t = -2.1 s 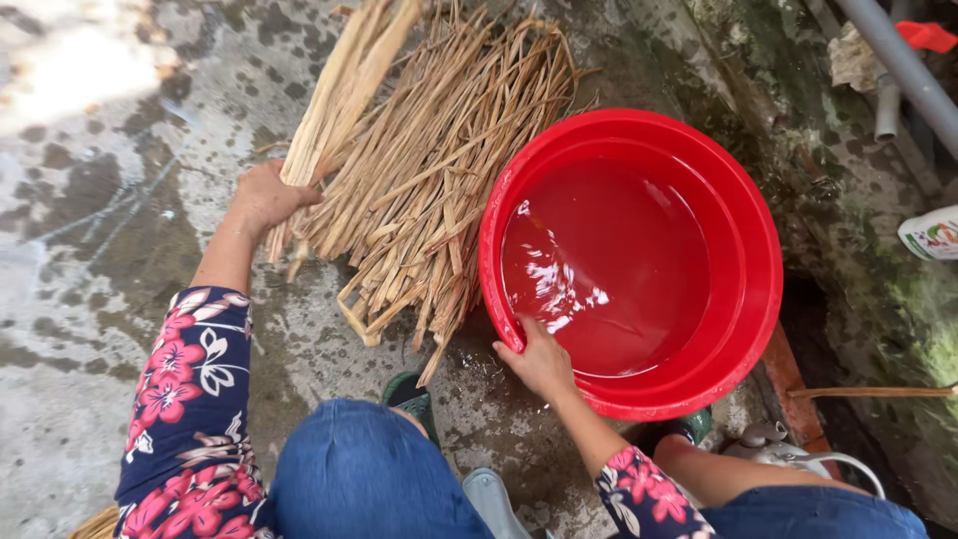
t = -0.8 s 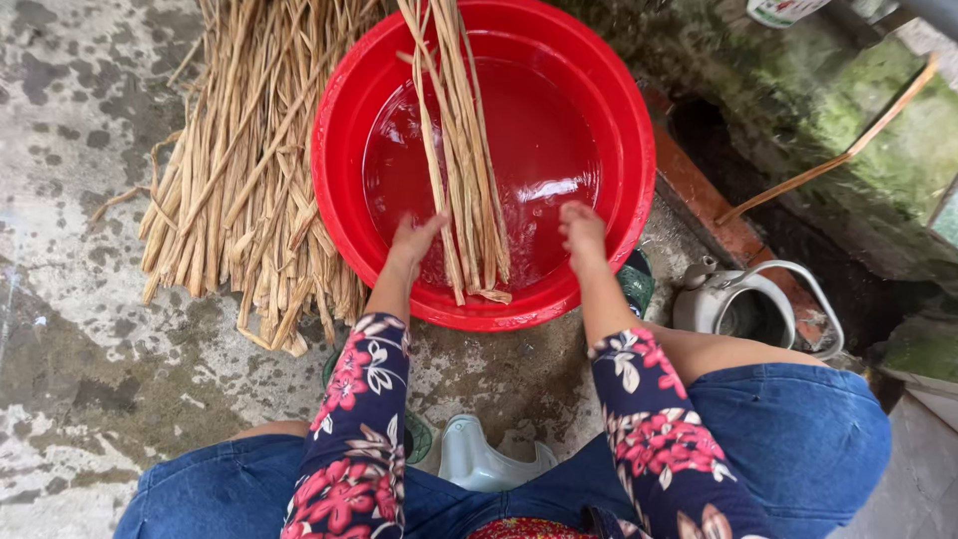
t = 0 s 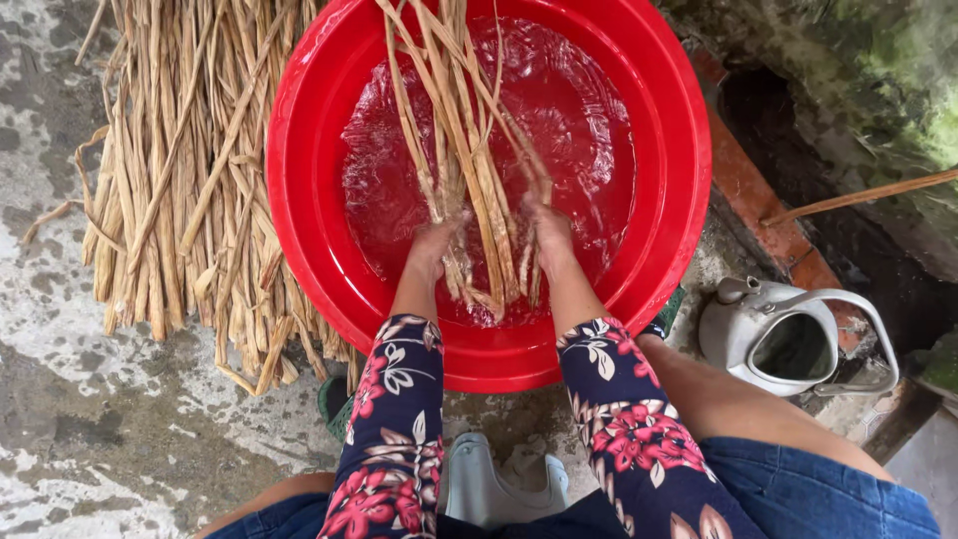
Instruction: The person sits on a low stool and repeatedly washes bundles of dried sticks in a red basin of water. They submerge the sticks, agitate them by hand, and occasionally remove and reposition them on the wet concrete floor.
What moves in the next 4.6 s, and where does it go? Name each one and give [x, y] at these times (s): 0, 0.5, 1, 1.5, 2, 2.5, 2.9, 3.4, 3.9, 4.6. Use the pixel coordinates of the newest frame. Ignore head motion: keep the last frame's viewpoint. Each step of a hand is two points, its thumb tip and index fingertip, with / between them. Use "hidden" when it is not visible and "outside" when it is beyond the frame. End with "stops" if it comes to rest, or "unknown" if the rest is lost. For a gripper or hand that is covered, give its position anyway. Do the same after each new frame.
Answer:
bundle of dried tan stalks: [464, 142] [444, 122] [443, 130] [472, 135] [489, 173] [474, 153] [459, 135] [441, 133] [527, 134] [439, 186]
left hand: [481, 200]/[464, 206] [478, 175]/[499, 184] [474, 188]/[478, 186] [502, 202]/[472, 184] [520, 252]/[507, 260] [497, 216]/[487, 212] [496, 197]/[511, 196] [481, 187]/[504, 202] [508, 264]/[501, 244] [445, 160]/[470, 141]
right hand: [522, 175]/[520, 192] [474, 183]/[469, 203] [461, 200]/[464, 205] [489, 178]/[500, 187] [485, 230]/[490, 254] [490, 186]/[514, 177] [489, 175]/[516, 151] [480, 197]/[471, 220] [507, 144]/[539, 147] [412, 181]/[429, 167]

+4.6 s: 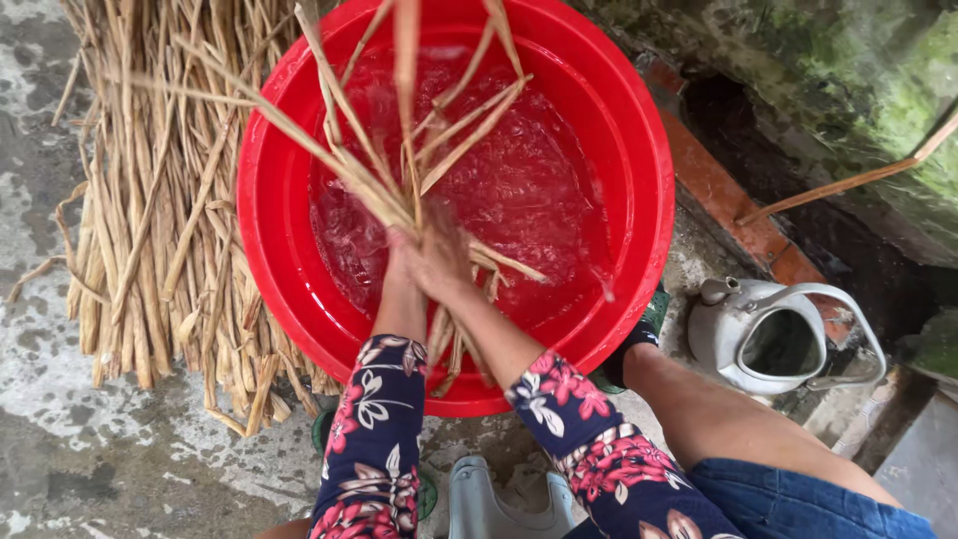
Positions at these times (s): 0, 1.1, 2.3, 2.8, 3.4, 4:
bundle of dried tan stalks: [412, 210] [473, 223] [424, 250] [480, 267] [441, 300] [459, 292]
left hand: [416, 184]/[440, 162] [500, 254]/[482, 233] [380, 177]/[428, 171] [496, 245]/[494, 238] [396, 178]/[432, 174] [417, 176]/[455, 193]
right hand: [384, 207]/[402, 192] [510, 125]/[497, 143] [403, 204]/[399, 174] [507, 137]/[481, 152] [387, 199]/[392, 150] [411, 194]/[417, 168]

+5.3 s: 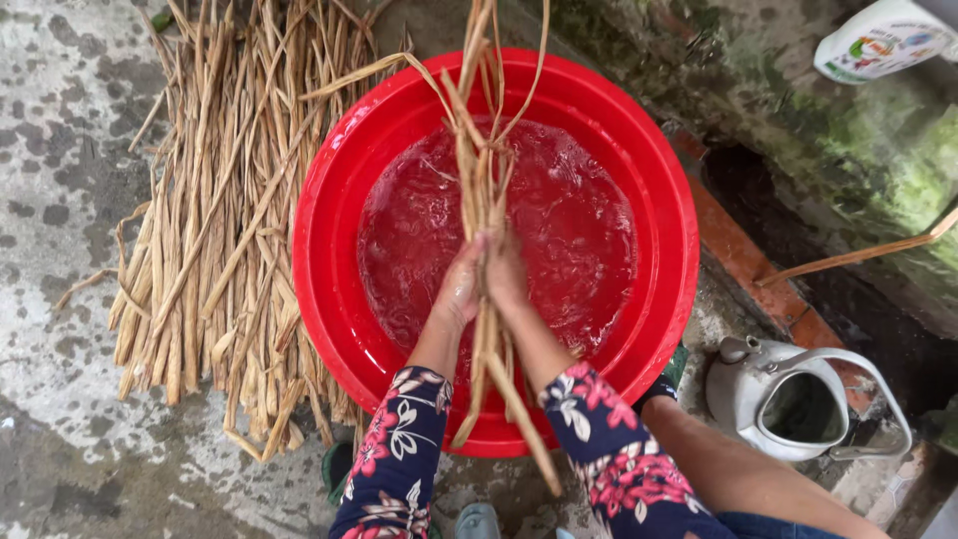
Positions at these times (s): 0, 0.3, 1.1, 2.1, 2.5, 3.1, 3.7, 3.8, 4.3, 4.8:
bundle of dried tan stalks: [485, 240] [438, 222] [460, 237] [481, 230] [471, 238] [476, 224] [479, 211] [460, 208] [476, 210] [494, 212]
left hand: [482, 228]/[500, 229] [442, 227]/[477, 225] [468, 261]/[423, 259] [491, 273]/[461, 240] [477, 313]/[425, 297] [448, 246]/[417, 256] [491, 257]/[510, 260] [462, 244]/[488, 256] [479, 252]/[458, 234] [512, 271]/[510, 267]
right hand: [485, 228]/[492, 207] [448, 233]/[448, 209] [483, 241]/[482, 243] [509, 236]/[511, 227] [502, 293]/[510, 275] [522, 256]/[533, 251] [500, 249]/[492, 258] [460, 278]/[459, 253] [497, 258]/[502, 227] [505, 258]/[502, 256]

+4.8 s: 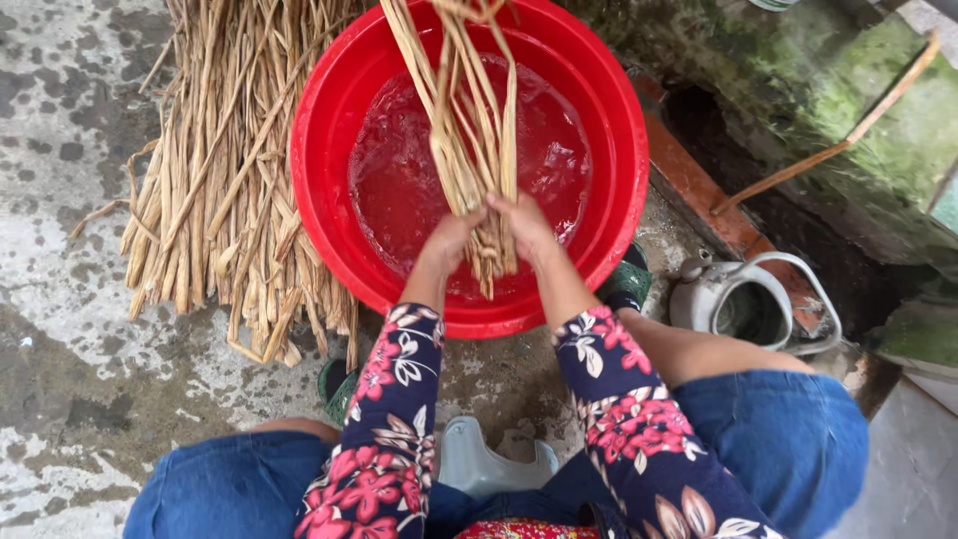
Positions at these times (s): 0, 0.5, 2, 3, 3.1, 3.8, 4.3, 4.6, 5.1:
bundle of dried tan stalks: [473, 150] [461, 14] [440, 18] [428, 69] [424, 66] [419, 49] [425, 49] [430, 65] [434, 71]
left hand: [490, 203]/[489, 206] [467, 62]/[468, 54] [432, 114]/[414, 52] [396, 54]/[425, 66] [391, 46]/[425, 59] [415, 79]/[424, 83] [439, 86]/[429, 58] [413, 69]/[402, 39] [432, 89]/[433, 68]
right hand: [483, 190]/[481, 191] [484, 50]/[479, 14] [445, 46]/outside [418, 123]/[425, 48] [408, 136]/[420, 57] [430, 106]/[436, 29] [444, 59]/outside [459, 66]/[449, 32] [458, 105]/[451, 59]

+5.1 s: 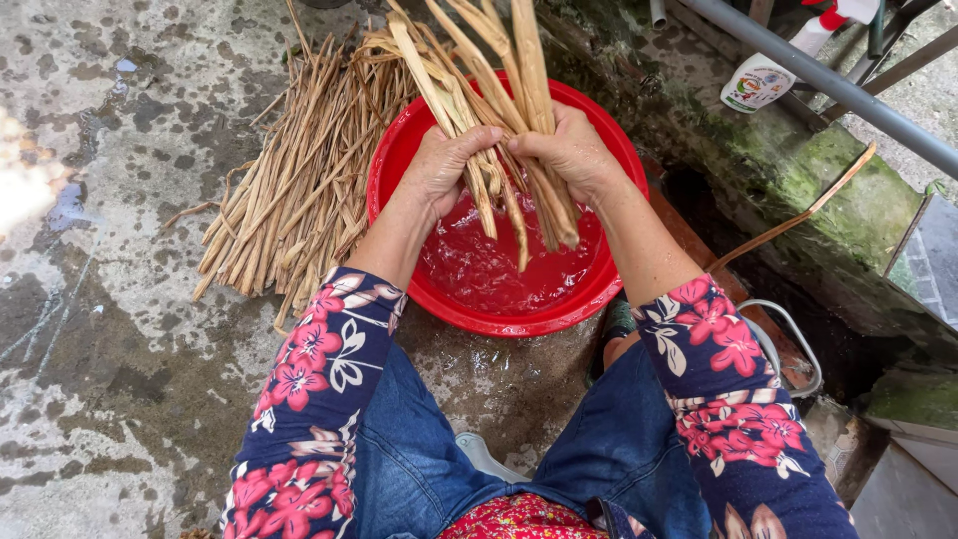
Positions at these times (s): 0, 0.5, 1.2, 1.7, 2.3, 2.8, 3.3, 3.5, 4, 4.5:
bundle of dried tan stalks: [497, 120] [504, 108] [511, 213] [506, 223] [444, 204] [484, 206] [546, 222] [514, 217] [457, 209] [509, 146]
left hand: [494, 131]/[495, 120] [508, 134]/[496, 108] [516, 278]/[516, 267] [519, 301]/[508, 292] [471, 244]/[452, 242] [493, 317]/[496, 307] [470, 254]/[462, 260] [505, 257]/[475, 267] [454, 167]/[454, 168] [439, 153]/[386, 36]
right hand: [511, 143]/[509, 114] [507, 124]/[512, 99] [507, 261]/[509, 257] [506, 286]/[506, 284] [510, 239]/[513, 229] [455, 263]/[467, 256] [528, 271]/[534, 278] [488, 294]/[493, 289] [491, 263]/[500, 237] [550, 201]/[549, 178]

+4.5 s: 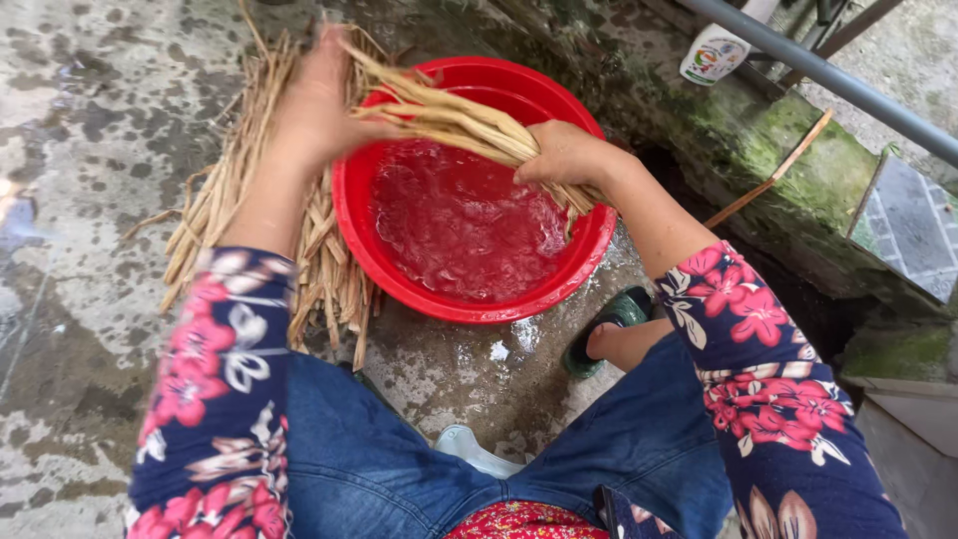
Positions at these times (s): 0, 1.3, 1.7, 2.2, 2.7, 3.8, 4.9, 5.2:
bundle of dried tan stalks: [472, 129] [360, 114] [337, 99] [456, 148] [453, 157] [455, 164] [449, 158] [439, 155]
single dried tan stalk: hidden [604, 23] [589, 90] [492, 165] hidden hidden hidden hidden
left hand: [400, 140]/[336, 21] [359, 147]/[365, 118] [367, 128]/[365, 99] [479, 178]/[488, 125] [476, 200]/[487, 165] [483, 207]/[488, 167] [482, 180]/[475, 134] [474, 173]/[476, 130]
right hand: [517, 182]/[515, 159] [759, 9]/[761, 17] [630, 57]/[631, 54] [531, 73]/[533, 70] [640, 6]/outside [594, 40]/[572, 5] [510, 104]/[527, 96] [581, 38]/[575, 23]

